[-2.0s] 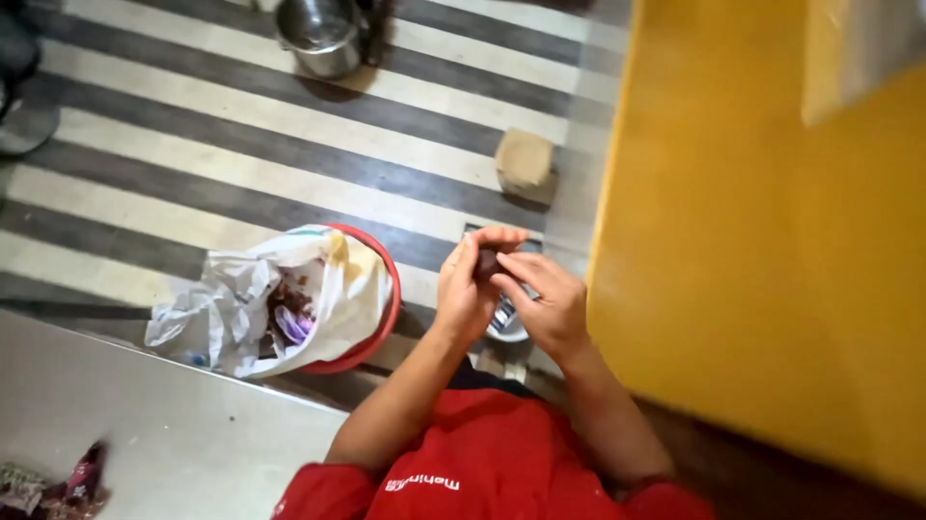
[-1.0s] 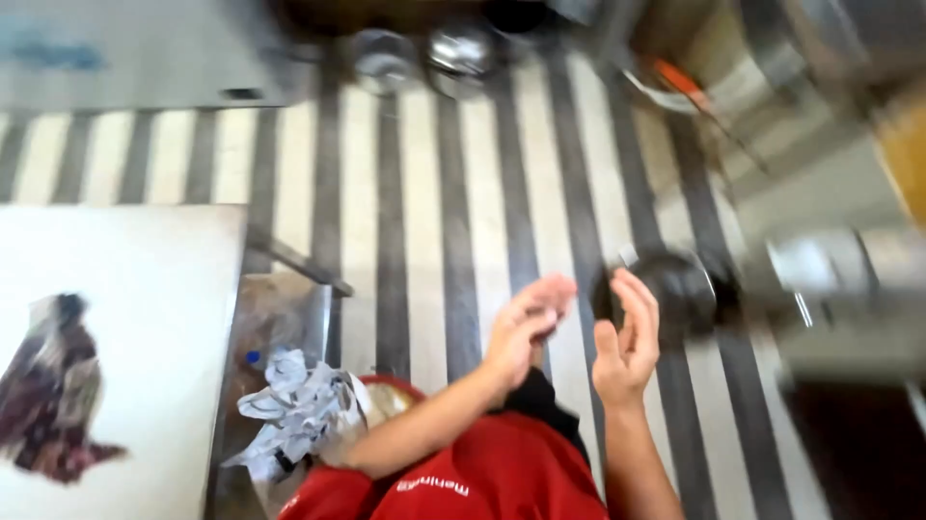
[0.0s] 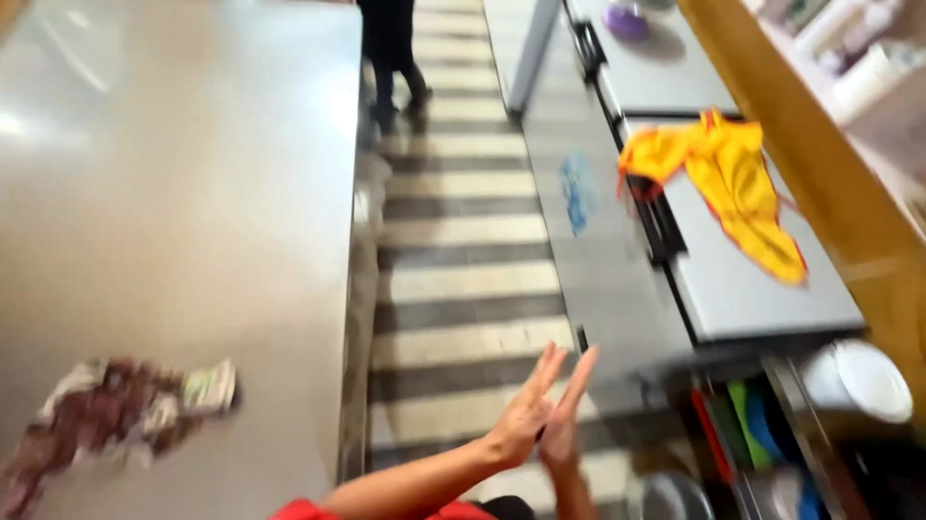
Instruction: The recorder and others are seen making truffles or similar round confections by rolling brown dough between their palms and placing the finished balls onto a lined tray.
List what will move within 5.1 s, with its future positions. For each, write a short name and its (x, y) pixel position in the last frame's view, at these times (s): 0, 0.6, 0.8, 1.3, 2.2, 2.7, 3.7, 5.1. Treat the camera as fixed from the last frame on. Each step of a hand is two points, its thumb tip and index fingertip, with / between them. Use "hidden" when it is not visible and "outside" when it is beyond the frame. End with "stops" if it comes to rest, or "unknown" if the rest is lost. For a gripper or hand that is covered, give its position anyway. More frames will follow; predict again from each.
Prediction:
brown dough ball: (541, 430) (586, 119) (576, 50) outside outside outside outside outside
left hand: (550, 401)/(565, 356) (588, 78)/(580, 71) (573, 27)/(571, 31) outside outside outside outside outside
right hand: (557, 385)/(607, 336) (606, 84)/(606, 69) (597, 9)/outside outside outside outside outside outside

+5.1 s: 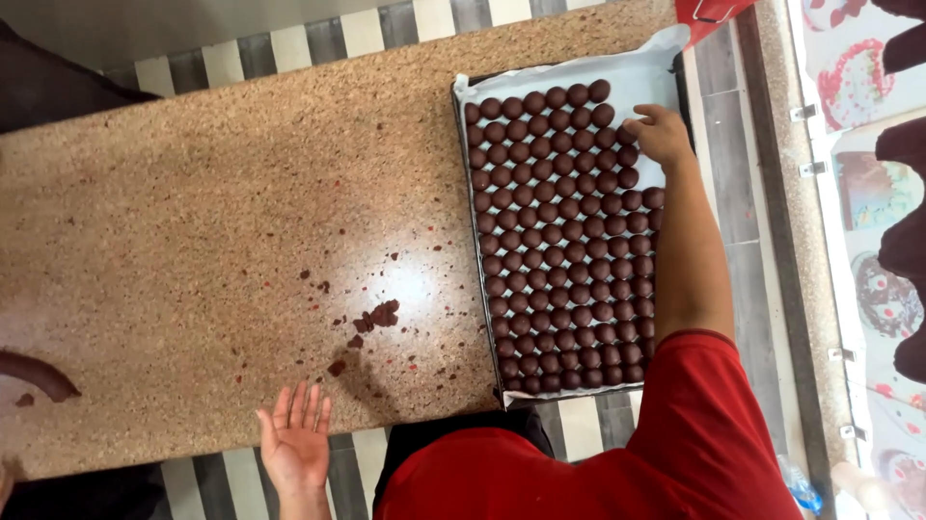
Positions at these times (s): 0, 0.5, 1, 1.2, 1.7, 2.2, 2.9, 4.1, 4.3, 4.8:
brown dough ball: (628, 133) (627, 154) stops
brown dough ball: hidden hidden (408, 389) (388, 404) (299, 412) (247, 493) (310, 473) (293, 505) (302, 474) (294, 481)
left hand: (255, 413)/(287, 387) (391, 350)/(390, 319) (401, 374)/(405, 351) (377, 391)/(385, 370) (287, 413)/(297, 386) outside/(197, 409) (293, 501)/(281, 389) (216, 507)/(204, 394) (277, 503)/(257, 391) (246, 511)/(233, 401)
right hand: (624, 124)/(629, 116) (510, 242)/(508, 227) (412, 398)/(403, 381) (391, 406)/(386, 398) (308, 400)/(304, 374) (246, 481)/(269, 396) (277, 503)/(302, 382) (297, 519)/(282, 405) (277, 482)/(275, 361) (278, 470)/(263, 358)

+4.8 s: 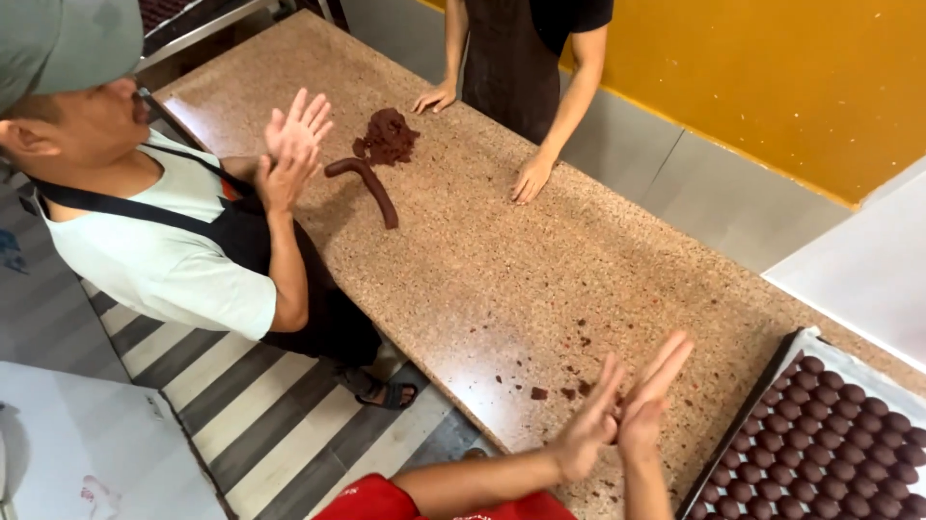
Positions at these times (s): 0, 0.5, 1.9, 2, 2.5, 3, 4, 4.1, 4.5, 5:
brown dough ball: (615, 420) (573, 424) (646, 446) (679, 467) outside (913, 485) outside stops
left hand: (609, 400)/(607, 341) (568, 371)/(570, 316) (620, 410)/(640, 344) (661, 438)/(684, 382) (742, 440)/(729, 395) (798, 409)/(814, 375) (784, 426)/(839, 404) (801, 435)/(864, 419) (815, 444)/(875, 424) (846, 470)/(919, 458)
right hand: (659, 401)/(679, 340) (613, 419)/(632, 358) (681, 478)/(684, 403) (725, 503)/(726, 420) outside (925, 481)/(925, 484) (808, 449)/(830, 431) (812, 454)/(833, 429) (845, 474)/(872, 455) (888, 504)/(925, 485)

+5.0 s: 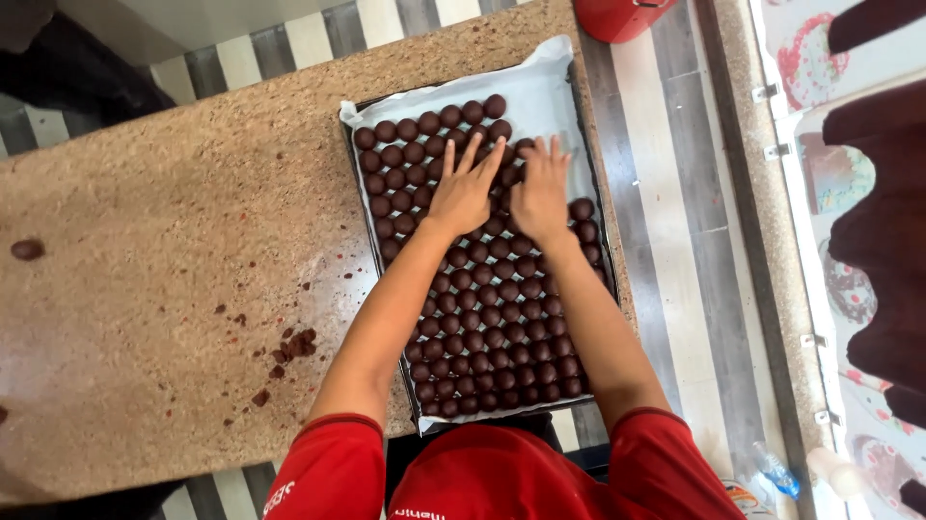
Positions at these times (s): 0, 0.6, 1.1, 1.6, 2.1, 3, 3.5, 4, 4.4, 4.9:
brown dough ball: hidden hidden hidden hidden hidden hidden hidden (347, 373) (314, 405) (286, 411)
large brown dough pile: outside outside outside outside outside (13, 369) stops
small brown dough clump: hidden hidden hidden hidden hidden (311, 360) (313, 360) (279, 379) stops
left hand: (479, 193)/(499, 135) (329, 353)/(303, 331) (99, 396)/(78, 395) outside outside (353, 387)/(321, 345) (349, 384)/(319, 341) (329, 387)/(315, 348) (300, 398)/(298, 404) (256, 383)/(283, 395)
right hand: (519, 187)/(524, 147) (475, 176)/(473, 170) (279, 300)/(273, 275) (290, 325)/(288, 273) (275, 339)/(277, 278) (351, 356)/(352, 328) (340, 390)/(323, 365) (360, 374)/(349, 368) (322, 379)/(316, 376) (295, 406)/(294, 398)

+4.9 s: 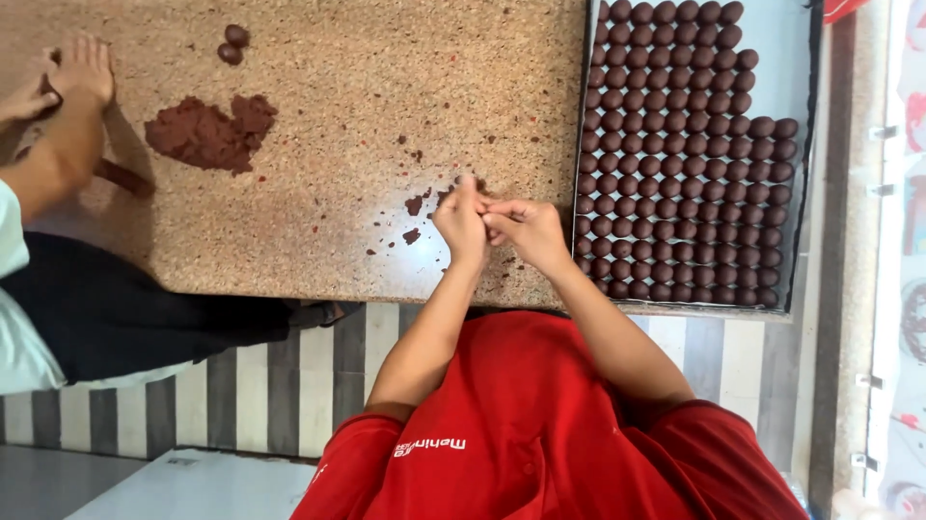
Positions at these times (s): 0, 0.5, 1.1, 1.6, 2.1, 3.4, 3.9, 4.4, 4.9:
brown dough ball: (482, 220) (476, 213) (466, 203) (450, 238) hidden (436, 269) (453, 261) (358, 266) (378, 233)
left hand: (472, 180)/(485, 203) (439, 178)/(467, 163) (409, 214)/(435, 142) (411, 227)/(440, 163) (401, 262)/(413, 190) (373, 250)/(357, 158) (414, 243)/(451, 234) (316, 265)/(349, 241) (372, 221)/(375, 200)
right hand: (492, 217)/(488, 213) (435, 188)/(440, 132) (474, 190)/(501, 141) (438, 215)/(481, 131) (446, 242)/(493, 121) (484, 278)/(457, 181) (413, 168)/(422, 104) (415, 242)/(414, 236) (371, 258)/(365, 238)

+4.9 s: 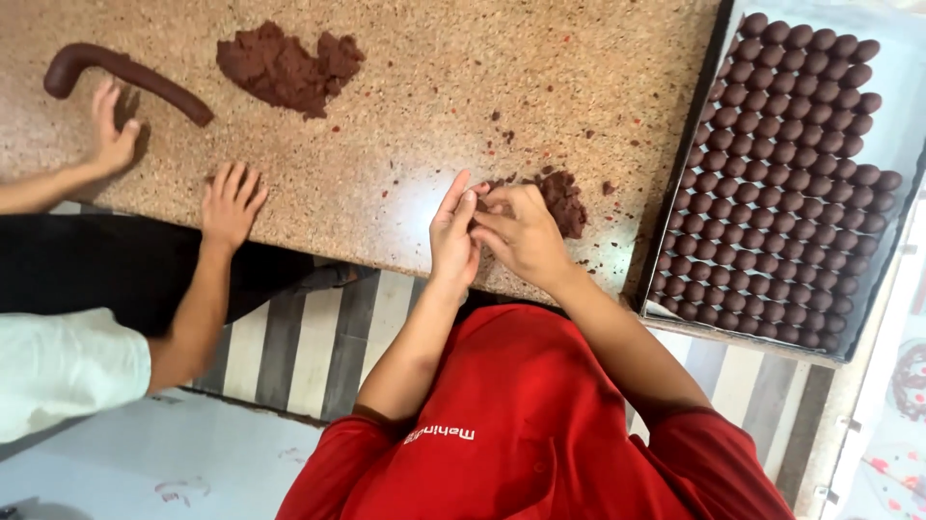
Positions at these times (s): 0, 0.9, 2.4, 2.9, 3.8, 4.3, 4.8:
brown dough ball: (479, 211) (589, 253) (625, 265) (764, 243) (891, 66) stops
left hand: (469, 195)/(468, 173) (515, 162)/(535, 116) (554, 212)/(560, 116) (694, 215)/(684, 120) (507, 241)/(501, 238) (498, 203)/(488, 197) (539, 203)/(534, 182)
right hand: (477, 238)/(476, 215) (564, 269)/(598, 176) (679, 246)/(718, 128) (806, 265)/(806, 139) (863, 63)/(873, 61) (886, 57)/(891, 50) (552, 235)/(552, 204)

